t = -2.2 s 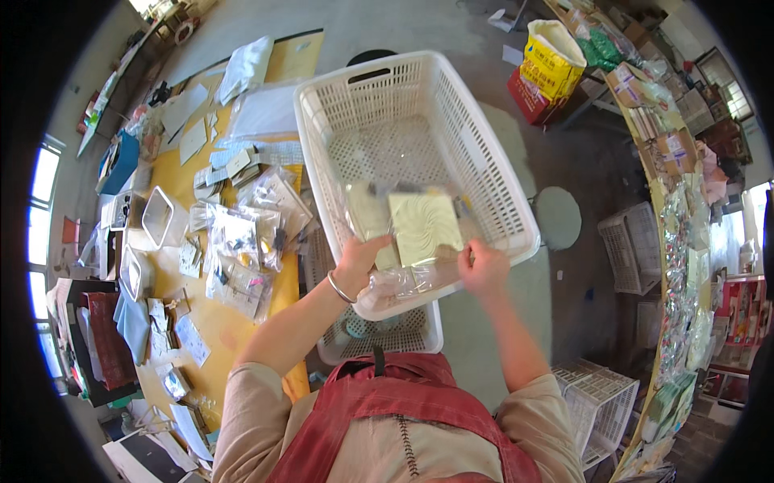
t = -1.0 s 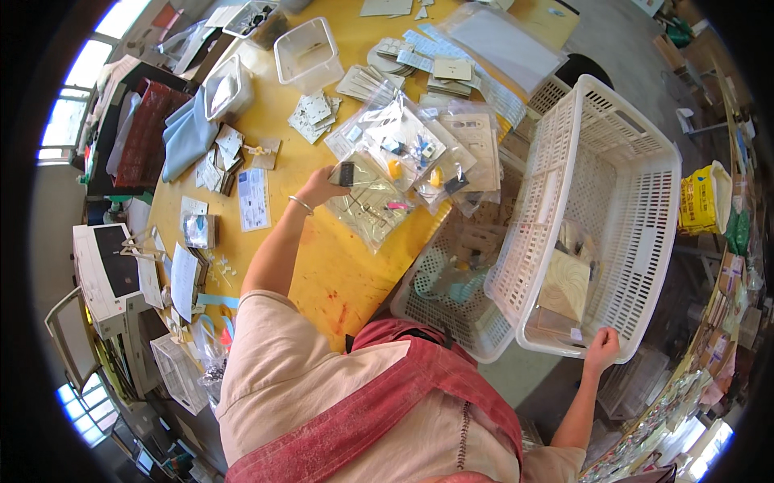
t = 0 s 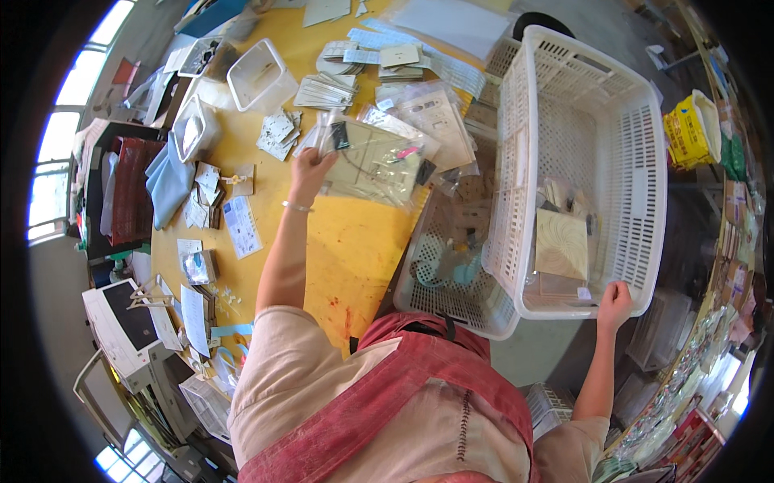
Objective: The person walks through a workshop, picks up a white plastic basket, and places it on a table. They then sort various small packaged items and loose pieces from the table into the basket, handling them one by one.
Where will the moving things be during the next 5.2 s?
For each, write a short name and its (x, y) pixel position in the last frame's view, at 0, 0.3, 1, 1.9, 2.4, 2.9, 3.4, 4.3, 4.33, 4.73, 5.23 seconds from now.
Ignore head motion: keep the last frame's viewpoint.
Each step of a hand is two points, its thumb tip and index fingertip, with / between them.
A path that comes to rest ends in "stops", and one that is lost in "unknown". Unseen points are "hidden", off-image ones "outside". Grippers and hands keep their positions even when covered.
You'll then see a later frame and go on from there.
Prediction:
white plastic basket: (578, 175) (580, 183) (597, 206) (586, 181) (582, 174) (580, 179) (579, 196) (596, 195) (594, 194) (591, 182) (579, 191)
clear bags of wooden kit parts: (369, 163) (355, 146) (572, 234) (579, 231) (589, 237) stops
clear bags of wooden kit parts: (394, 126) (394, 126) (394, 126) (394, 126) (394, 126) (376, 188) (353, 184) (531, 215) (531, 217) (603, 319) (603, 319)
bagged wooden kit with pink piece: (438, 127) (438, 127) (438, 127) (438, 127) (438, 127) (438, 127) (438, 127) (438, 127) (438, 127) (419, 143) (412, 182)
left hand: (334, 156)/(320, 166) (308, 146)/(295, 154) (594, 216)/(587, 200) (584, 209)/(578, 162) (477, 162)/(478, 128) (373, 179)/(391, 155) (330, 170)/(315, 154) (582, 265)/(599, 253) (591, 270)/(611, 257) (431, 181)/(434, 200) (411, 218)/(418, 217)

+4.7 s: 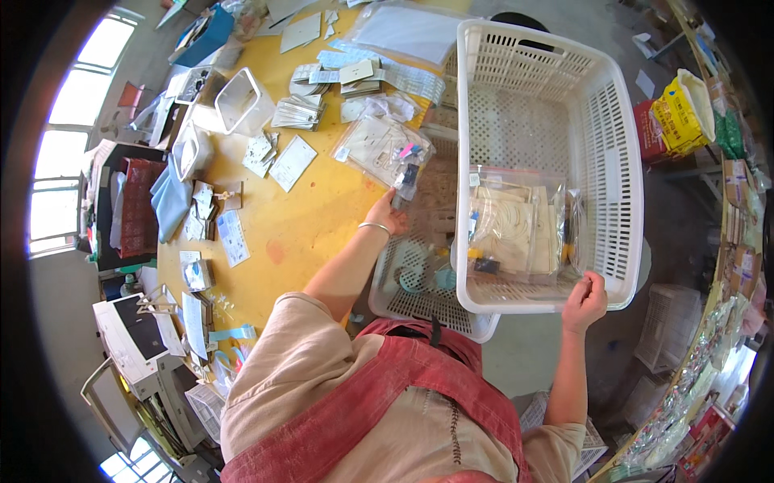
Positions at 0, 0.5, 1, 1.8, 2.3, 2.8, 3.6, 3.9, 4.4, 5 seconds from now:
white plastic basket: (547, 167) (534, 181) (559, 191) (556, 214) (637, 313) (627, 301) (604, 282) (603, 258) (569, 234) (559, 246)
bagged wooden kit with pink piece: (385, 152) (378, 190) (472, 195) (540, 263) stops
left hand: (397, 188)/(403, 205) (374, 223)/(380, 222) (441, 258)/(452, 252) (470, 182)/(471, 172) (564, 286)/(556, 281) (558, 294)/(556, 285) (544, 280)/(543, 274) (546, 258)/(543, 253) (557, 271)/(555, 272) (508, 303)/(511, 298)
right hand: (585, 279)/(585, 274) (583, 276)/(583, 276) (585, 277)/(587, 275) (566, 298)/(575, 292) (578, 366)/(584, 359) (564, 373)/(570, 368) (558, 357)/(564, 354) (571, 330)/(578, 328) (554, 305)/(551, 302) (558, 338)/(557, 338)

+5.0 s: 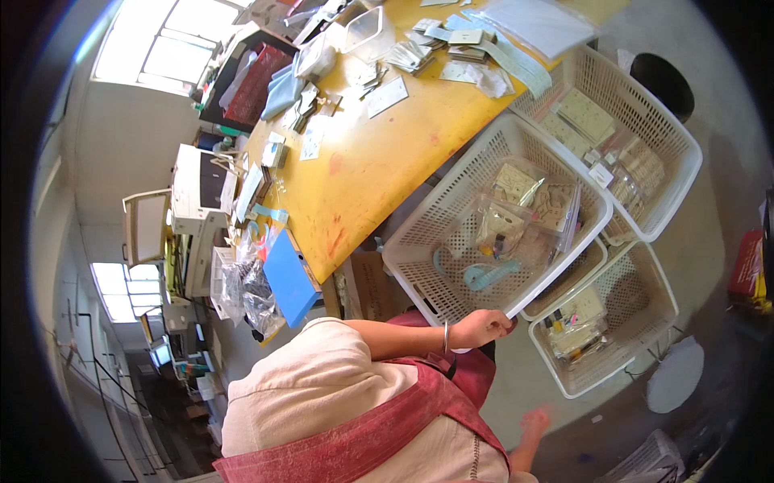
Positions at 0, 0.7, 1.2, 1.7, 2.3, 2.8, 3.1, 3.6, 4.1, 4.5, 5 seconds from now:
blue folder: (290, 278) (290, 278) (292, 277) (276, 281) (248, 245) (325, 183) (346, 173) (318, 177) stops
left hand: (499, 331)/(506, 328) (349, 280)/(355, 277) (316, 308)/(331, 312) (294, 305)/(301, 305) (256, 283)/(264, 275) (299, 214)/(311, 211) (330, 205)/(340, 206) (239, 224)/(239, 224) (249, 211)/(246, 214) (244, 221)/(251, 228) (241, 216)/(253, 223)
right hand: (534, 412)/(534, 411) (508, 364)/(518, 359) (526, 339)/(529, 334) (491, 264)/(492, 259) (371, 212)/(375, 186) (367, 222)/(356, 192) (378, 228)/(374, 193) (367, 230)/(364, 192) (378, 231)/(373, 192) unknown

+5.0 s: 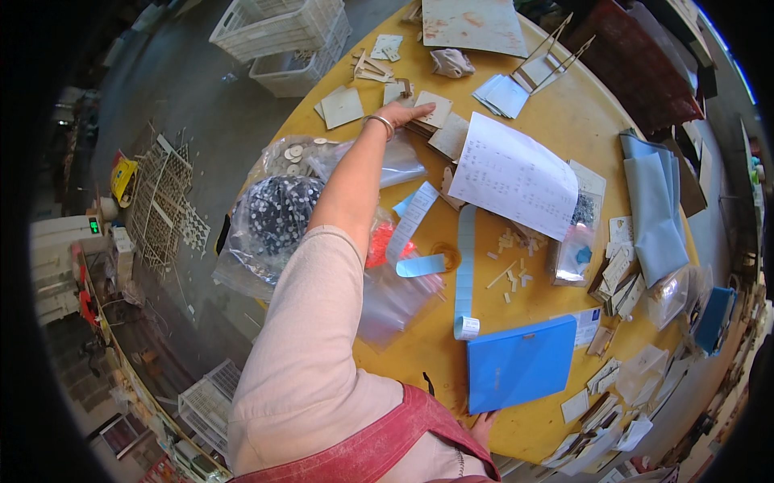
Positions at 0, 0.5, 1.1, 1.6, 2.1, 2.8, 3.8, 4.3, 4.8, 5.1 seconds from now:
stack of perforated wooden squares: (431, 111) (436, 115) (419, 167) (426, 361) stops
stack of plain wooden squares: (450, 136) (450, 136) (450, 136) (450, 136) (450, 136) (450, 132) (447, 126) (465, 259) (452, 399) (447, 382)
left hand: (435, 108)/(420, 116) (440, 111)/(427, 114) (443, 185)/(396, 140) (425, 369)/(441, 340) (428, 360)/(427, 329) (456, 134)/(437, 133) (452, 128)/(431, 121) (454, 263)/(448, 239) (446, 397)/(450, 378) (440, 380)/(442, 357)

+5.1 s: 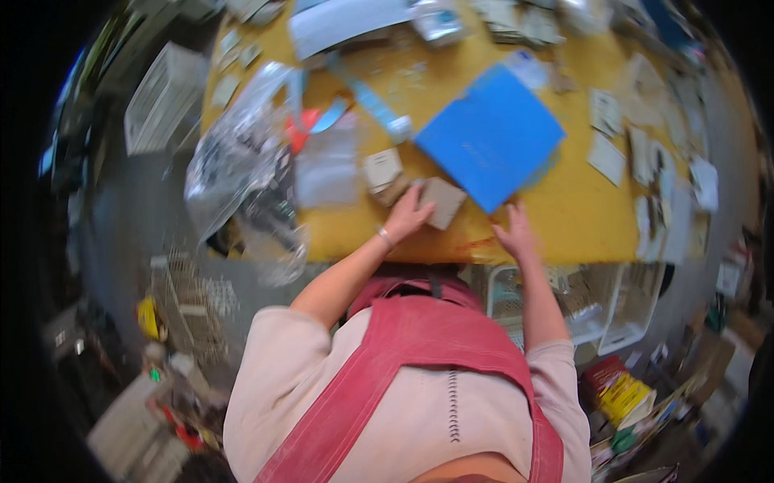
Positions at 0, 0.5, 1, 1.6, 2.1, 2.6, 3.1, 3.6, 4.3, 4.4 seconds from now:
black smartphone: hidden hidden hidden (494, 314) (583, 315) (556, 347) (534, 329) (525, 298) (487, 285) (487, 283)
left hand: (431, 204)/(419, 187) (463, 327)/(471, 320) (468, 319)/(480, 307) (482, 310)/(483, 304) (546, 291)/(557, 292) (540, 324)/(546, 333) (519, 309)/(547, 329) (498, 283)/(540, 309) (460, 270)/(508, 290) (460, 269)/(508, 288)
right hand: (490, 227)/(504, 202) (489, 318)/(473, 312) (500, 318)/(487, 312) (503, 315)/(495, 307) (564, 367)/(589, 320) (596, 365)/(585, 319) (552, 341)/(538, 306) (538, 343)/(552, 303) (512, 326)/(517, 284) (512, 326)/(517, 284)

